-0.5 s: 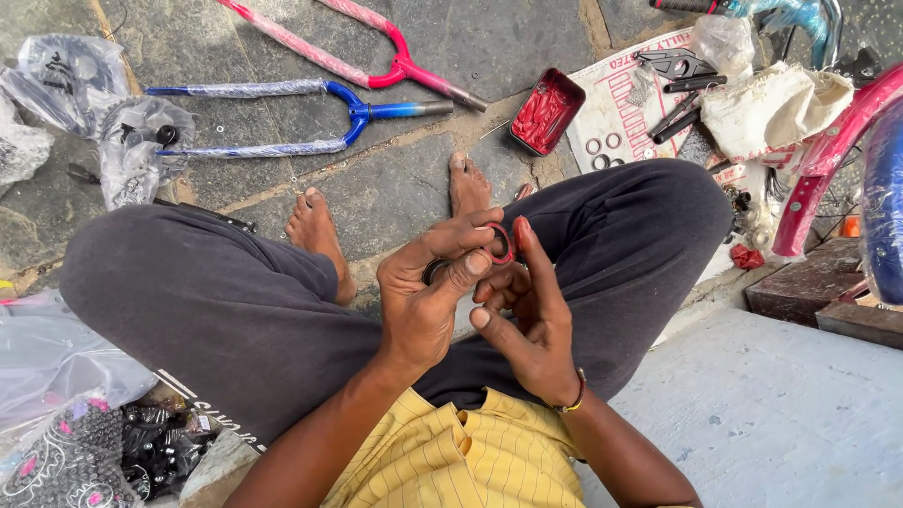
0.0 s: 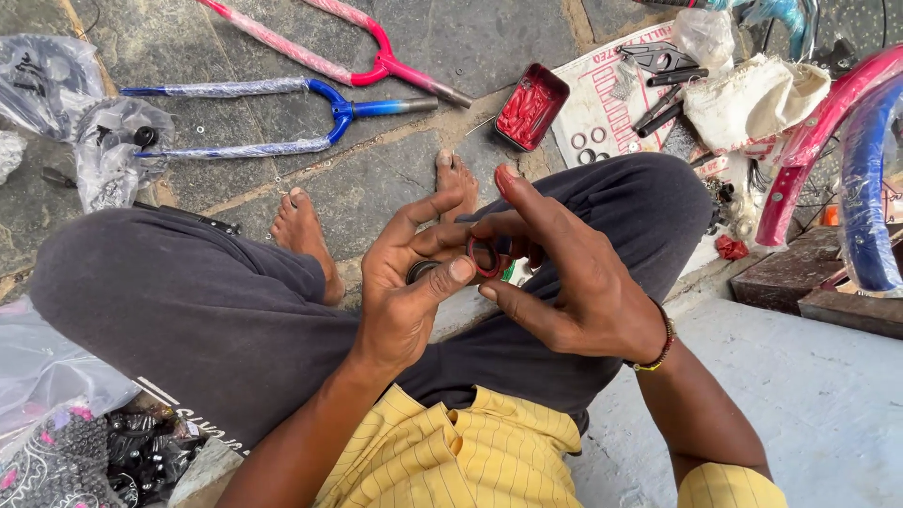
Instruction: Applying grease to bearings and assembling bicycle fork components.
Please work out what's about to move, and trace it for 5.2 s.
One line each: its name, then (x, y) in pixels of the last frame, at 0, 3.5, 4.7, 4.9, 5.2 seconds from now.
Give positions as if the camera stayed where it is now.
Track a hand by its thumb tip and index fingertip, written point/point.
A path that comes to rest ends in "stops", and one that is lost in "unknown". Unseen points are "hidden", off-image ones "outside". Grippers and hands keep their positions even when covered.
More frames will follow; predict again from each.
metal bearing ring: (487, 254) (567, 85) stops
white woven sack: (755, 102) (713, 3) outside outside outside
left hand: (463, 267)/(456, 198) outside outside outside outside
right hand: (489, 287)/(509, 165) (772, 71)/(887, 6) outside (517, 59)/outside (642, 13)/outside

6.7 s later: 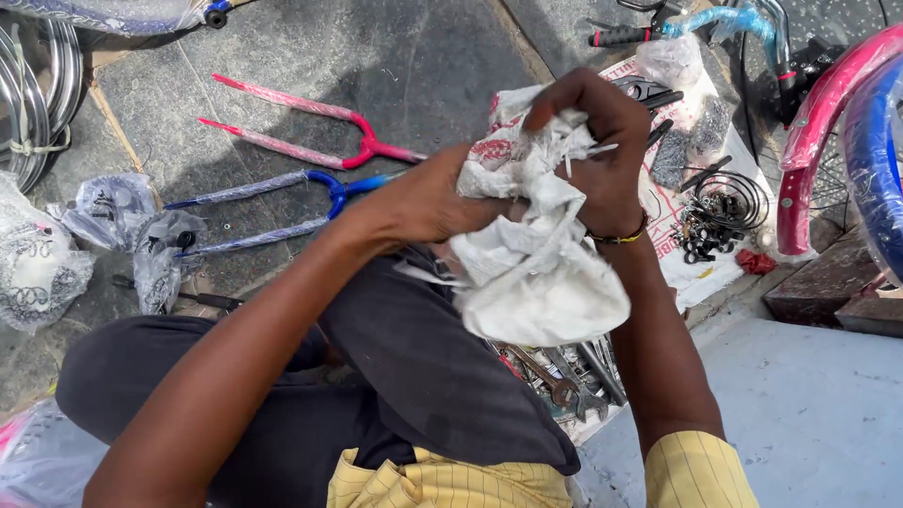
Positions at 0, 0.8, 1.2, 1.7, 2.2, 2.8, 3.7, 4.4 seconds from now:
metal bearing ring: hidden hidden hidden (257, 300) (227, 325) (358, 347) (359, 378) (361, 382)
metal bearing ring: hidden hidden hidden (249, 328) hidden hidden (321, 402) (322, 405)

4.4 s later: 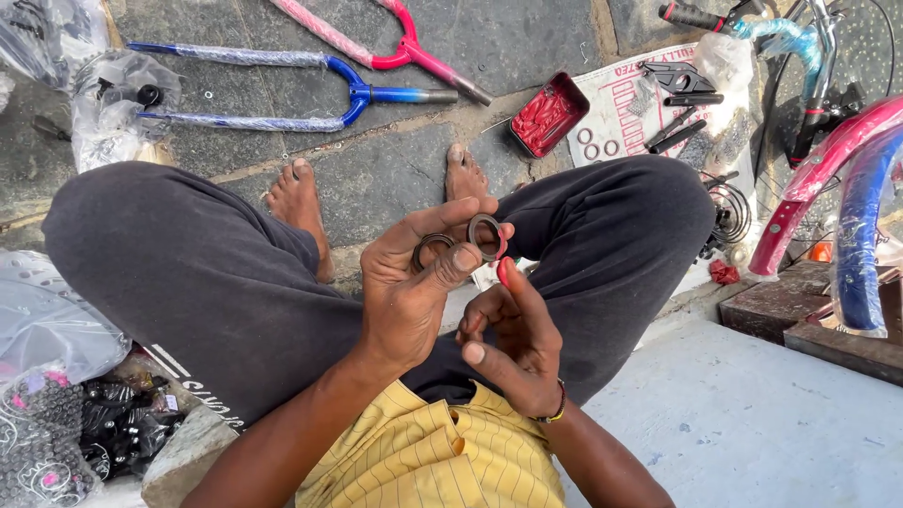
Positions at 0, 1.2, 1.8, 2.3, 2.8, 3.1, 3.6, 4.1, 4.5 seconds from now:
metal bearing ring: (485, 237) (483, 242) (496, 245) (483, 242) (487, 240) (484, 239) (485, 240) (484, 237) (512, 254)
metal bearing ring: (433, 254) (424, 262) (431, 268) (434, 264) (438, 260) (436, 263) (435, 262) (438, 256) (466, 259)
left hand: (469, 253)/(471, 215) (472, 255)/(475, 238) (481, 263)/(482, 239) (482, 264)/(477, 227) (481, 261)/(479, 224) (479, 263)/(477, 225) (481, 261)/(479, 224) (478, 258)/(473, 213) (498, 265)/(490, 186)
right hand: (470, 348)/(513, 254) (453, 339)/(505, 250) (465, 328)/(526, 244) (461, 321)/(511, 259) (474, 346)/(516, 251) (462, 339)/(515, 258) (462, 333)/(511, 246) (470, 338)/(519, 259) (523, 282)/(584, 171)

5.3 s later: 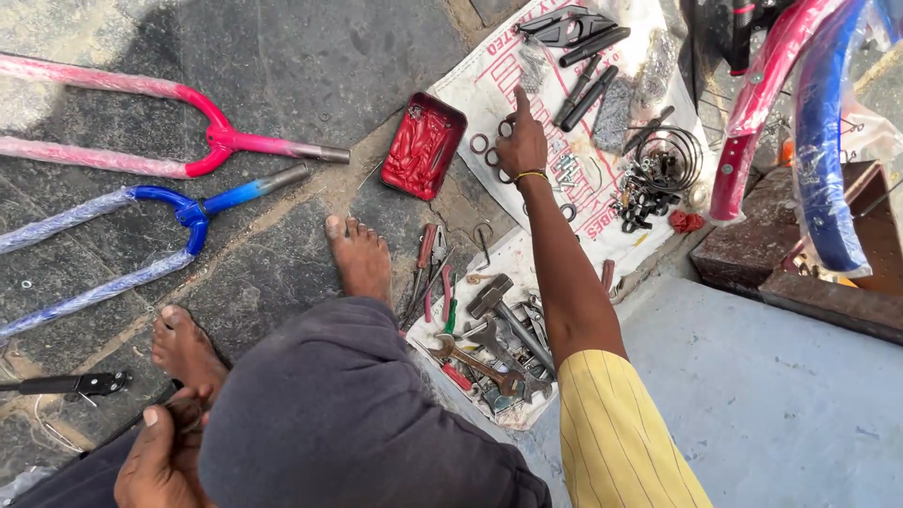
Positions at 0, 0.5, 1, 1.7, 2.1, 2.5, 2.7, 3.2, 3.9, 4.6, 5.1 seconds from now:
metal bearing ring: (506, 128) (479, 168) stops
metal bearing ring: (190, 475) (201, 414) outside outside outside outside outside outside outside outside outside
left hand: (150, 409)/(187, 398) (165, 424)/(182, 390) outside outside outside outside outside outside outside outside outside
right hand: (505, 139)/(521, 85) (631, 399)/(697, 276) outside outside outside outside outside outside outside outside outside

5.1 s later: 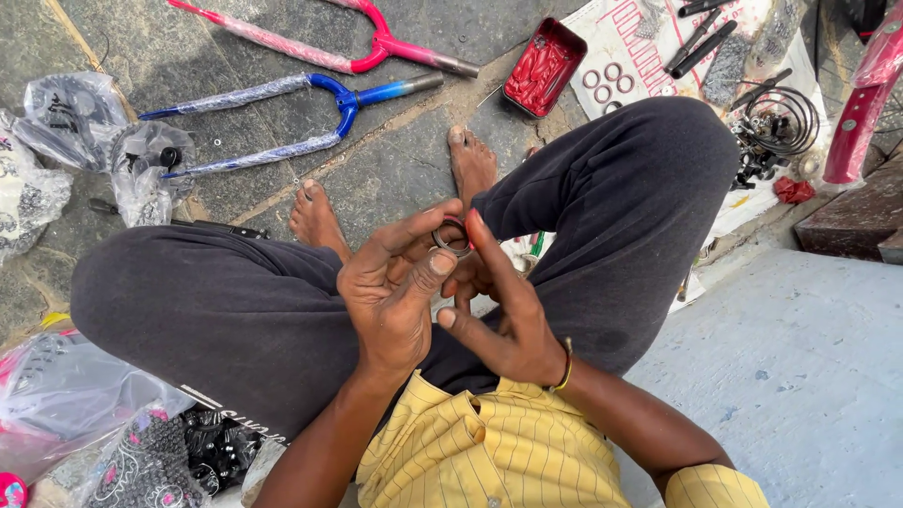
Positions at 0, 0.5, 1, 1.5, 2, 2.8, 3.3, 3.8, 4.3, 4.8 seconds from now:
metal bearing ring: (451, 236) (210, 182) (264, 176) (328, 179) (432, 242) (431, 259) (448, 267) (433, 257) (444, 258) (434, 251)
left hand: (447, 258)/(434, 214) (234, 211)/(213, 188) (262, 198)/(244, 180) (319, 199)/(305, 164) (417, 266)/(406, 224) (421, 282)/(410, 252) (447, 295)/(435, 262) (433, 283)/(423, 255) (433, 285)/(421, 239) (429, 276)/(419, 243)
right hand: (445, 316)/(476, 214) (598, 123)/(601, 80) (534, 142)/(536, 102) (638, 149)/(595, 77) (555, 358)/(487, 216) (471, 375)/(472, 249) (499, 342)/(485, 267) (474, 381)/(476, 254) (461, 359)/(479, 242) (455, 362)/(469, 252)

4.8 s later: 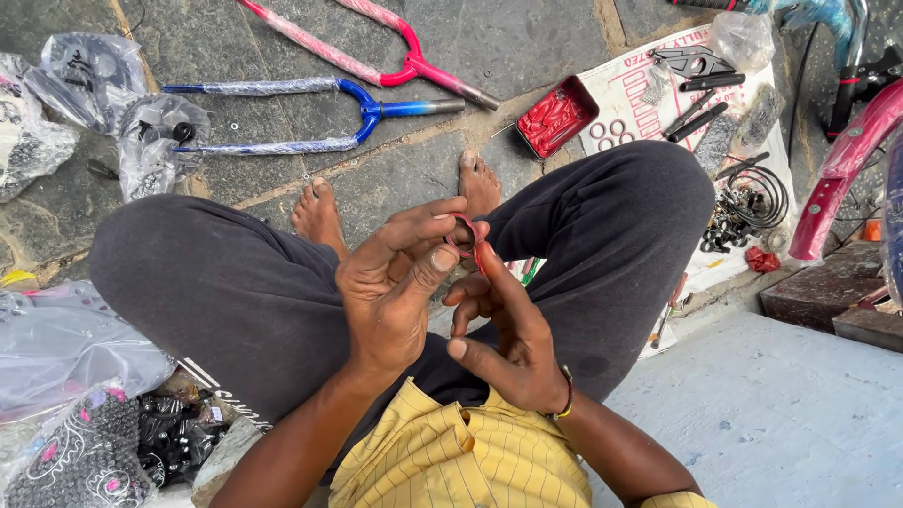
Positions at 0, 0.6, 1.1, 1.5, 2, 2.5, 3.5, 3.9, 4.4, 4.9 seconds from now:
metal bearing ring: (460, 234) (461, 236) (460, 234) (469, 237) (464, 237) (465, 243) (819, 190) (640, 154) (631, 129) hidden
blue bicycle fork: (368, 110) (368, 110) (368, 110) (368, 110) (368, 110) (368, 110) (368, 110) (389, 116) (379, 142) outside
left hand: (451, 257)/(448, 225) (450, 257)/(451, 230) (455, 258)/(448, 224) (457, 262)/(451, 222) (456, 260)/(454, 226) (453, 259)/(456, 236) (410, 81)/(408, 64) (443, 140)/(441, 107) (443, 156)/(436, 141) outside
right hand: (455, 349)/(485, 246) (454, 345)/(483, 244) (456, 353)/(489, 247) (451, 339)/(491, 242) (450, 351)/(486, 254) (450, 335)/(488, 247) (765, 200)/(866, 175) (616, 176)/(656, 146) (628, 143)/(660, 103) (689, 66)/outside

